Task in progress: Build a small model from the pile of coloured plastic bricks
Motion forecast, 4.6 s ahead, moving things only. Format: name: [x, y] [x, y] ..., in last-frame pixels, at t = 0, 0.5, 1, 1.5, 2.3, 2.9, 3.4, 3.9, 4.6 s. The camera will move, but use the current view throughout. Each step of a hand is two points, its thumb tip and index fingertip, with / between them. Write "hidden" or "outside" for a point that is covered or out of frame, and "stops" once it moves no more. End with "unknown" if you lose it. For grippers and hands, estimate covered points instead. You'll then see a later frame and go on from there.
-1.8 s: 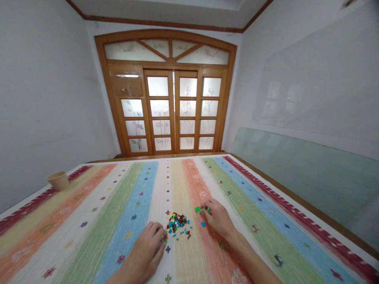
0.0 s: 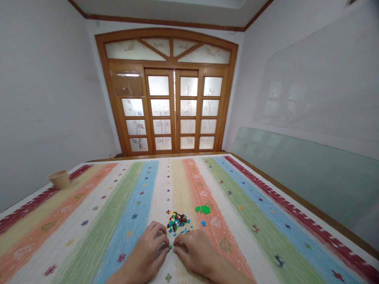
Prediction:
small green brick: [174, 245] [172, 245] [177, 241] [196, 213] [202, 212] stops
left hand: [165, 246]/[169, 249] [166, 247]/[172, 251] [165, 240]/[169, 242] stops
right hand: [175, 251]/[172, 251] [175, 251]/[172, 250] [178, 246]/[174, 246] [198, 214]/[194, 213] [205, 215]/[202, 213] [206, 216]/[201, 213] [205, 216]/[200, 215] [205, 215]/[201, 213] [205, 214]/[201, 212]

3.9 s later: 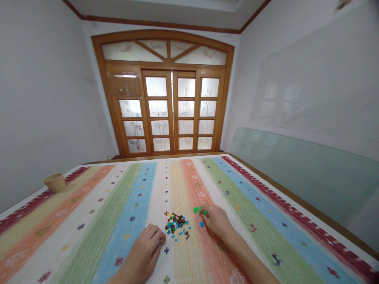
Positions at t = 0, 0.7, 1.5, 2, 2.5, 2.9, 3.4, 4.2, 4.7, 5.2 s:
small green brick: hidden hidden hidden hidden hidden hidden [183, 223] [184, 225] [184, 226] [192, 215]
right hand: [204, 215]/[200, 214] [204, 214]/[200, 213] [204, 214]/[199, 212] [197, 216]/[193, 216] [187, 227]/[185, 232] [188, 227]/[185, 231] [187, 227]/[183, 228] [187, 230]/[183, 231] [187, 229]/[183, 231] [196, 216]/[191, 217]

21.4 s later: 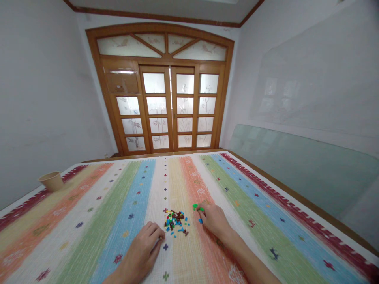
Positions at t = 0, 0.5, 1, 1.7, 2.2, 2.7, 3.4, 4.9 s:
right hand: [200, 211]/[196, 210] [203, 211]/[198, 211] [202, 212]/[197, 209] [202, 211]/[197, 211] [200, 211]/[195, 207] [200, 211]/[195, 206] [200, 211]/[196, 208] [185, 222]/[181, 222]

